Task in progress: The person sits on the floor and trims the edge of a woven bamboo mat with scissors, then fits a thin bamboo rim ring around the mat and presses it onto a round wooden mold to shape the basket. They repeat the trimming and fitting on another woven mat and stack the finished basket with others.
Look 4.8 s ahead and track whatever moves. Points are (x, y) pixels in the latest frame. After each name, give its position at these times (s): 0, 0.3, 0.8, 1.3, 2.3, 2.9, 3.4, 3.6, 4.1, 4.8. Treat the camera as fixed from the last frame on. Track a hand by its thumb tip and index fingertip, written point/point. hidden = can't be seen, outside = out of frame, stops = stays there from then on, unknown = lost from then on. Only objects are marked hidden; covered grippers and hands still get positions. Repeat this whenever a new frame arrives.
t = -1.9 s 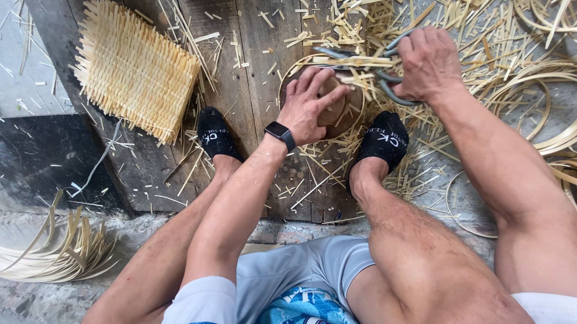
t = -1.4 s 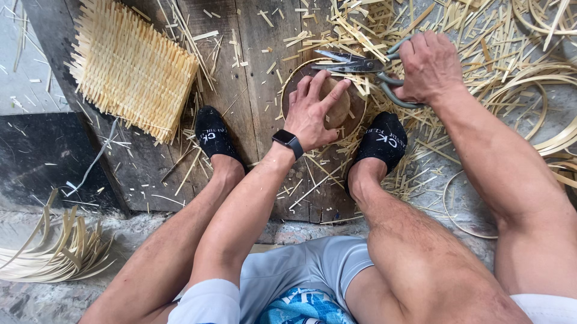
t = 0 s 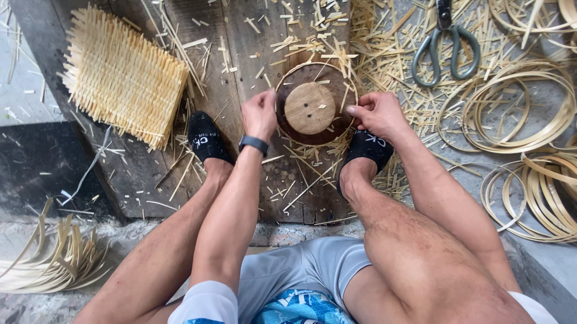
round wooden mold with knob: (315, 104) (313, 105) (313, 92) (303, 94) (433, 85) (386, 95) (387, 93) (372, 91) (343, 89) (242, 100)
round woven bamboo basket: (316, 104) (316, 104) (316, 91) (288, 83) (289, 75) outside outside outside outside outside
left hand: (274, 83)/(270, 82) (285, 102)/(283, 100) (306, 122)/(307, 119) (289, 101)/(279, 75) (263, 78)/(251, 69) (217, 21)/(235, 7) outside outside unknown
right hand: (350, 108)/(359, 106) (353, 105)/(356, 105) (347, 109)/(349, 111) (310, 112)/(342, 70) (509, 97)/(465, 71) (462, 104)/(432, 95) (466, 114)/(440, 91) (455, 113)/(430, 88) (439, 99)/(400, 93) (359, 92)/(353, 93)

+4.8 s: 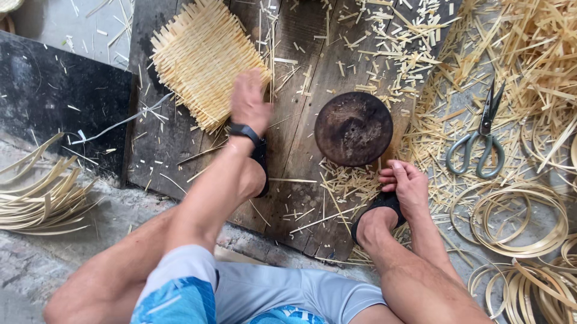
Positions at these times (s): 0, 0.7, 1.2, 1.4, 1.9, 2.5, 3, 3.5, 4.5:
woven bamboo mat: (209, 63) (231, 68) (324, 80) (360, 126) (358, 133) stops
thin bamboo rim ring: hidden hidden hidden hidden hidden hidden hidden (570, 246) (405, 275)
left hand: (268, 104)/(257, 71) (265, 105)/(264, 102) (309, 136)/(324, 126) (339, 178)/(354, 168) (315, 134)/(306, 129) (302, 136)/(282, 114) (284, 114)/(266, 87) (357, 140)/(354, 121) (406, 144)/(384, 194)
right hand: (394, 164)/(387, 162) (399, 163)/(393, 161) (416, 159)/(400, 153) (391, 148)/(392, 143) (383, 156)/(388, 152) (466, 199)/(480, 199) (458, 233)/(465, 233) (516, 249)/(519, 246) (396, 203)/(406, 201)

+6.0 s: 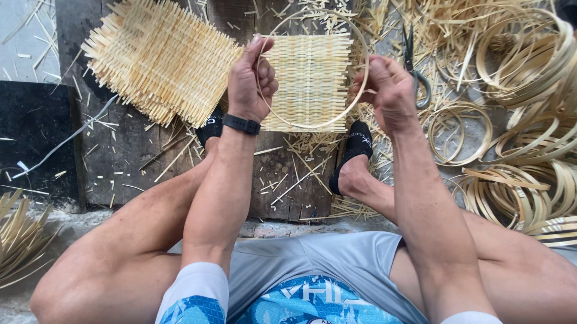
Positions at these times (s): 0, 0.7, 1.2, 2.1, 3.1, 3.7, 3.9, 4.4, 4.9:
large metal scissors: (410, 67) (410, 67) (410, 67) (410, 67) (410, 67) (410, 67) (407, 69) (402, 92) (357, 98)
round wooden mold with knob: hidden hidden hidden hidden hidden (311, 86) (299, 97) (311, 98) (313, 101)
woven bamboo mat: (307, 83) (307, 83) (307, 83) (302, 79) (304, 85) (321, 93) (309, 94) (318, 84) (320, 86)
thin bamboo rim ring: (312, 68) (300, 95) (301, 92) (304, 93) (305, 101) (312, 92) (300, 98) (310, 96) (314, 100)
left hand: (254, 42)/(267, 50) (266, 92)/(261, 89) (267, 89)/(263, 87) (275, 79)/(268, 71) (305, 53)/(303, 58) (304, 107)/(305, 104) (285, 129)/(288, 117) (320, 122)/(312, 76) (328, 110)/(289, 54)
right hand: (378, 67)/(363, 70) (337, 90)/(339, 87) (335, 84)/(338, 83) (321, 99)/(327, 85) (316, 55)/(316, 74) (422, 105)/(428, 107) (388, 101)/(407, 87) (384, 123)/(394, 119) (364, 118)/(381, 108)

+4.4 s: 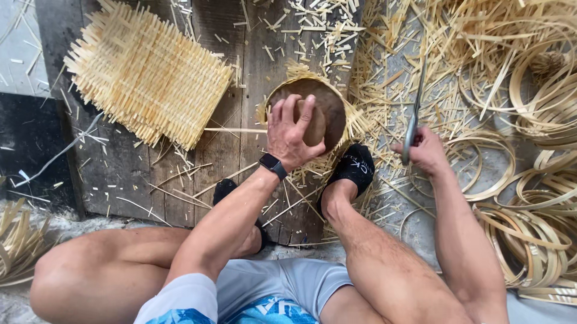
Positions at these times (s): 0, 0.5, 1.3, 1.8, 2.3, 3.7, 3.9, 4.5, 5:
large metal scissors: (416, 112) (363, 116) (371, 117) (365, 114) (360, 110) (365, 112) (365, 105) (357, 113) (360, 112)
round wooden mold with knob: (308, 117) (311, 120) (310, 117) (312, 123) (317, 126) (309, 120) (309, 120) (310, 125) (310, 125)
woven bamboo mat: (310, 113) (316, 115) (310, 119) (310, 124) (314, 127) (306, 119) stops
thin bamboo rim ring: (307, 115) (312, 119) (309, 119) (310, 124) (314, 127) (306, 119) stops
left hand: (319, 142)/(310, 95) (327, 130)/(287, 65) (327, 141)/(298, 94) (324, 143)/(310, 92) (330, 148)/(317, 96) (320, 148)/(316, 97) (317, 151)/(320, 100) (314, 155)/(327, 109) (321, 154)/(322, 106)
right hand: (393, 143)/(406, 136) (371, 135)/(391, 125) (391, 126)/(398, 122) (379, 130)/(397, 122) (379, 124)/(390, 116) (383, 120)/(395, 116) (373, 123)/(396, 110) (376, 127)/(389, 125) (378, 123)/(389, 119)

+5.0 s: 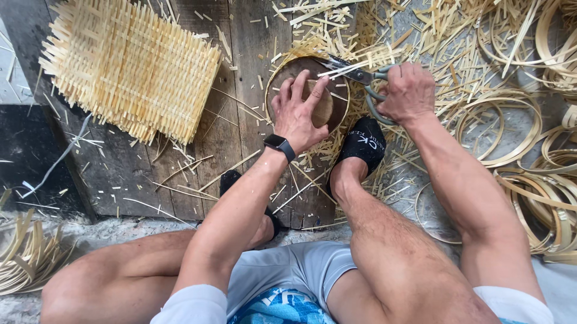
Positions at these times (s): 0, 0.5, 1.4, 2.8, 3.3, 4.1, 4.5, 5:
large metal scissors: (365, 77) (368, 76) (367, 78) (422, 55) stops
round wooden mold with knob: (311, 99) (310, 97) (310, 101) (313, 105) (314, 93) (351, 101) (410, 98) (401, 103)
woven bamboo mat: (308, 97) (307, 96) (307, 100) (314, 103) (315, 93) (310, 86) (288, 80) outside
thin bamboo rim ring: (308, 97) (307, 96) (307, 100) (314, 103) (315, 93) (310, 86) (288, 80) outside
left hand: (326, 129)/(322, 76) (324, 126)/(321, 75) (316, 137)/(329, 92) (281, 99)/(279, 97) (294, 117)/(297, 117) (276, 72)/(282, 68) (294, 83)/(280, 73) (241, 26)/(261, 10)
right hand: (385, 88)/(398, 82) (388, 84)/(399, 80) (384, 84)/(404, 85) (348, 108)/(348, 108) (346, 114)/(345, 117) (372, 108)/(360, 87) (436, 109)/(413, 81) (433, 113)/(412, 88)

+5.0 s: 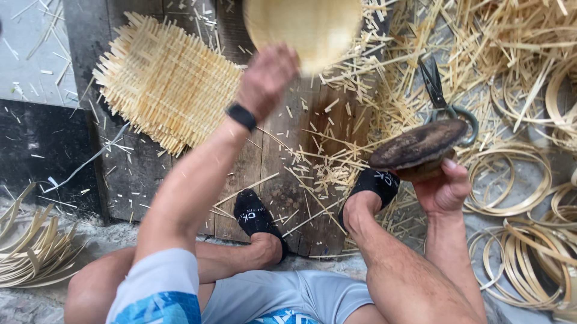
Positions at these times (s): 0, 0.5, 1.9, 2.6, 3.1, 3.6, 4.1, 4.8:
round wooden mold with knob: (418, 148) (427, 155) (330, 116) (330, 116) (330, 116) hidden hidden hidden
woven bamboo mat: (303, 25) outside hidden hidden hidden hidden hidden hidden
thin bamboo rim ring: (303, 25) outside hidden hidden hidden hidden hidden hidden
woven bamboo mat: (171, 85) (171, 85) (166, 79) (177, 83) (166, 75) (345, 110) (332, 118) (331, 118)
left hand: (277, 65)/(298, 54) outside (203, 106)/(202, 95) (229, 127)/(200, 90) (171, 116)/(160, 99) (326, 162)/(340, 152) (294, 121)/(280, 111) (316, 171)/(337, 129)
right hand: (449, 162)/(430, 136) (451, 169)/(435, 143) (380, 137)/(372, 139) (377, 142)/(371, 143) (383, 139)/(377, 141) (411, 130)/(388, 122) (361, 130)/(369, 122) (355, 132)/(373, 137)

